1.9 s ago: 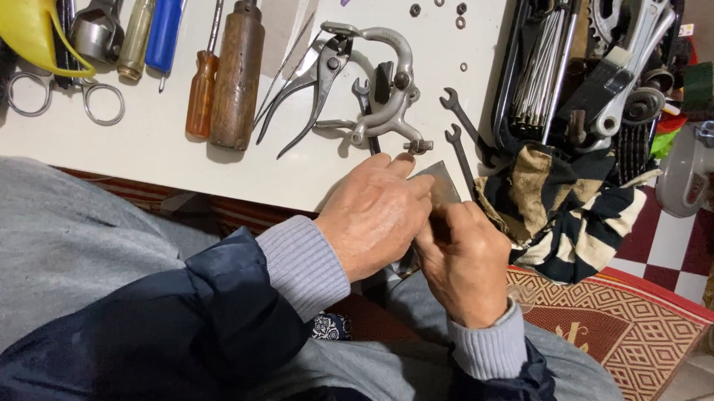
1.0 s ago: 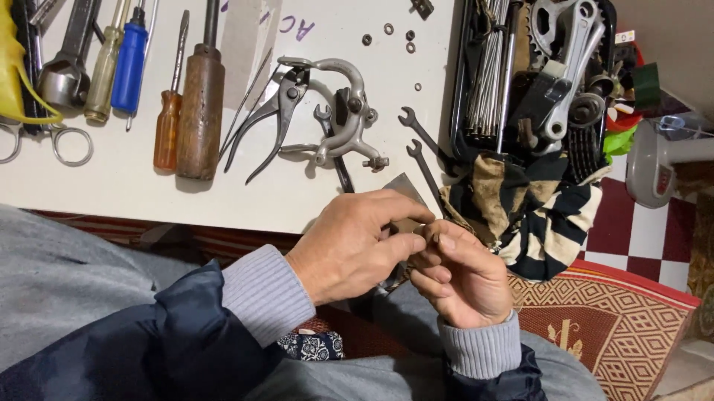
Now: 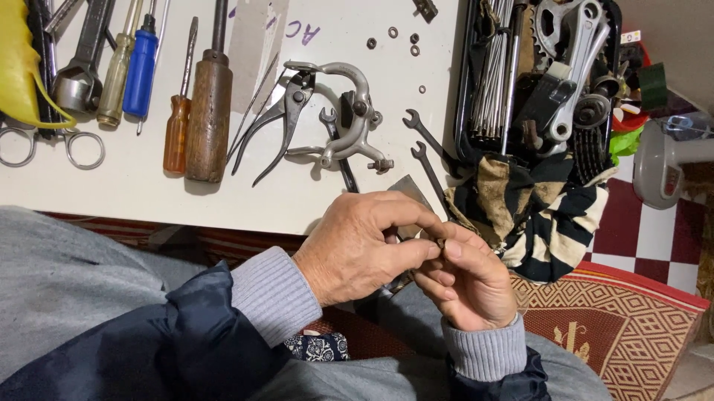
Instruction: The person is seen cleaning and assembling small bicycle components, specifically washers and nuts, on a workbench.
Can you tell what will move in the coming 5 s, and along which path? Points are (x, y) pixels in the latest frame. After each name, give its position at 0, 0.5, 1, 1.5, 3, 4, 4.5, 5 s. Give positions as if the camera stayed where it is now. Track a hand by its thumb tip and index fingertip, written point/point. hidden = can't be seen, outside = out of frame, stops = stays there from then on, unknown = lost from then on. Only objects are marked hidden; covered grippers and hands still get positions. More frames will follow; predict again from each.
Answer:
small dark metal nut: (441, 243) (438, 244) (411, 237) hidden hidden hidden hidden hidden
left hand: (434, 245)/(441, 228) (432, 247)/(442, 239) (399, 213)/(405, 203) (380, 197)/(386, 205) (396, 204)/(387, 214) stops
right hand: (446, 249)/(415, 218) (442, 249)/(413, 223) (417, 239)/(417, 239) (411, 228)/(412, 227) (406, 223)/(408, 222) (403, 220)/(403, 220) (400, 227)/(399, 229) (399, 222)/(398, 220)

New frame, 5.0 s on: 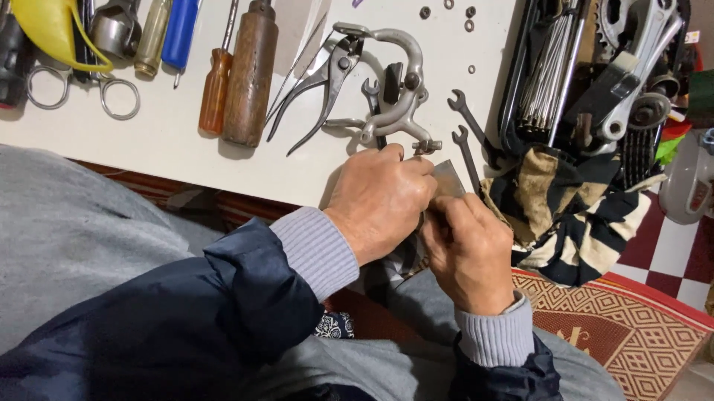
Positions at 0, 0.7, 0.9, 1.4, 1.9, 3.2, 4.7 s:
right hand: (431, 210)/(431, 208) (433, 215)/(432, 215) (431, 211)/(431, 209) (433, 214)/(432, 212) (435, 208)/(435, 206) (452, 236)/(448, 227) (436, 213)/(439, 212)

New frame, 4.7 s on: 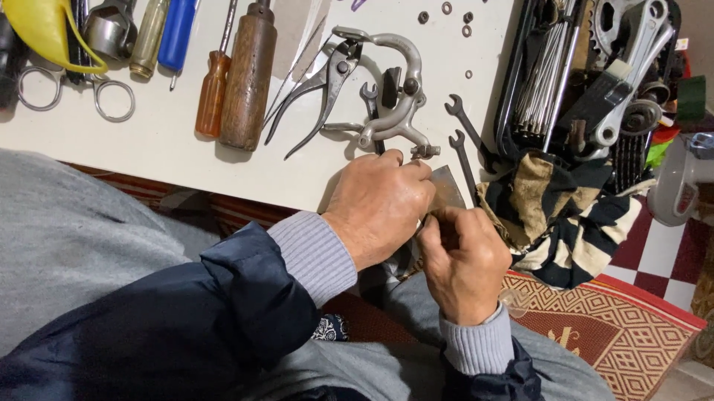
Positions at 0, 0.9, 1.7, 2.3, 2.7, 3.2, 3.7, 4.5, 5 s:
small dark metal nut: hidden hidden hidden hidden (464, 240) (444, 224) hidden hidden hidden
left hand: (427, 198)/(418, 201) (425, 199)/(415, 203) (426, 199)/(415, 205) (402, 194)/(409, 212) (397, 193)/(406, 211) (404, 191)/(409, 210) (431, 201)/(420, 203) stops
right hand: (434, 217)/(436, 216) (434, 225)/(439, 226) (432, 222)/(437, 221) (439, 230)/(443, 236) (468, 246)/(454, 238) (449, 226)/(452, 222) (436, 218)/(440, 218) (431, 211)/(436, 210) (432, 219)/(436, 217)

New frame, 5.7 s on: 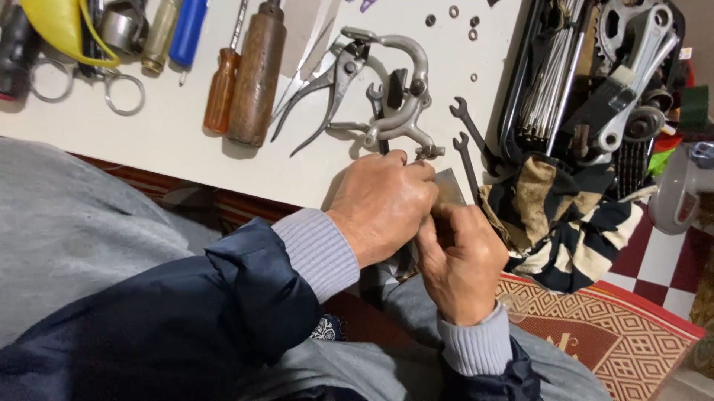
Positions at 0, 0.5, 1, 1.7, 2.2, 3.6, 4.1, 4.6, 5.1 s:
left hand: (431, 199)/(419, 207) (432, 198)/(419, 206) (431, 199)/(420, 205) (428, 200)/(419, 203) (429, 194)/(417, 203) (411, 199)/(413, 209) (398, 194)/(406, 211) stops
right hand: (427, 212)/(432, 212) (428, 221)/(433, 221) (431, 219)/(435, 218) (434, 229)/(436, 228) (430, 223)/(432, 224) (435, 223)/(435, 223) (484, 238)/(476, 236) (484, 233)/(482, 239) (487, 234)/(488, 232)

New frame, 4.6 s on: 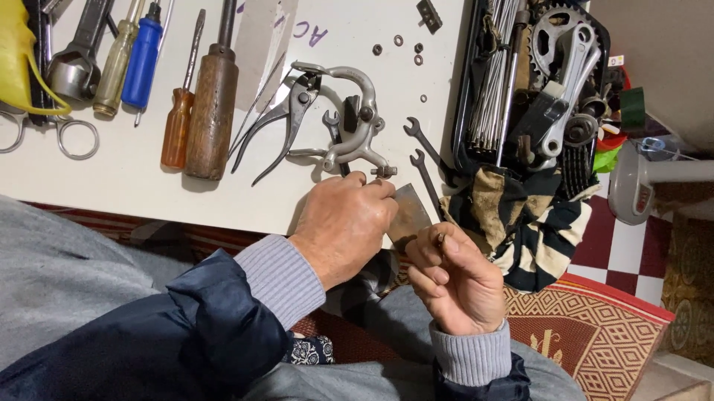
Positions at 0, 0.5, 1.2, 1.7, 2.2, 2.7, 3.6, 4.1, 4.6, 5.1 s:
small dark metal nut: (441, 237) (443, 235) hidden hidden hidden hidden (428, 233) (431, 235) (432, 234) (407, 231)
left hand: (368, 210)/(376, 226) (369, 211)/(379, 226) (377, 209)/(381, 228) (381, 212)/(380, 230) (393, 214)/(383, 221) (386, 215)/(385, 225) (420, 231)/(428, 234) (428, 239)/(427, 234) (426, 233)/(427, 239) (396, 210)/(401, 205)
right hand: (443, 243)/(441, 249) (446, 244)/(447, 242) (397, 239)/(400, 243) (403, 233)/(406, 238) (404, 230)/(404, 232) (411, 232)/(410, 226) (428, 238)/(434, 233) (431, 245)/(437, 234) (431, 246)/(438, 234) (411, 234)/(412, 230)

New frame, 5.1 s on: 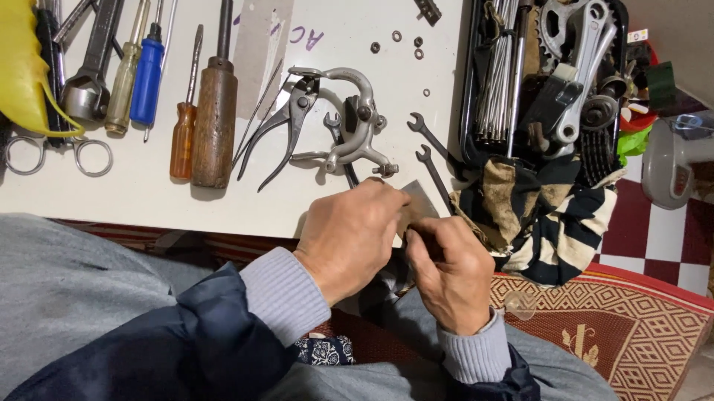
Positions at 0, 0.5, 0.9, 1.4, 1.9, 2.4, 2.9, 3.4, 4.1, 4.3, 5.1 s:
left hand: (396, 207)/(402, 201) (379, 209)/(385, 208) (381, 211)/(384, 211) (380, 210)/(383, 213) (379, 209)/(383, 213) (377, 208)/(382, 212) (378, 208)/(382, 213) (377, 208)/(383, 213) (378, 207)/(381, 214) (379, 208)/(380, 215) (384, 208)/(381, 215)
right hand: (414, 230)/(415, 227) (403, 226)/(408, 224) (408, 223)/(408, 216) (395, 229)/(395, 224) (403, 225)/(403, 216) (412, 221)/(403, 223) (405, 220)/(402, 216) (397, 229)/(397, 221) (415, 225)/(412, 218) (414, 222)/(414, 215) (404, 223)/(402, 219)

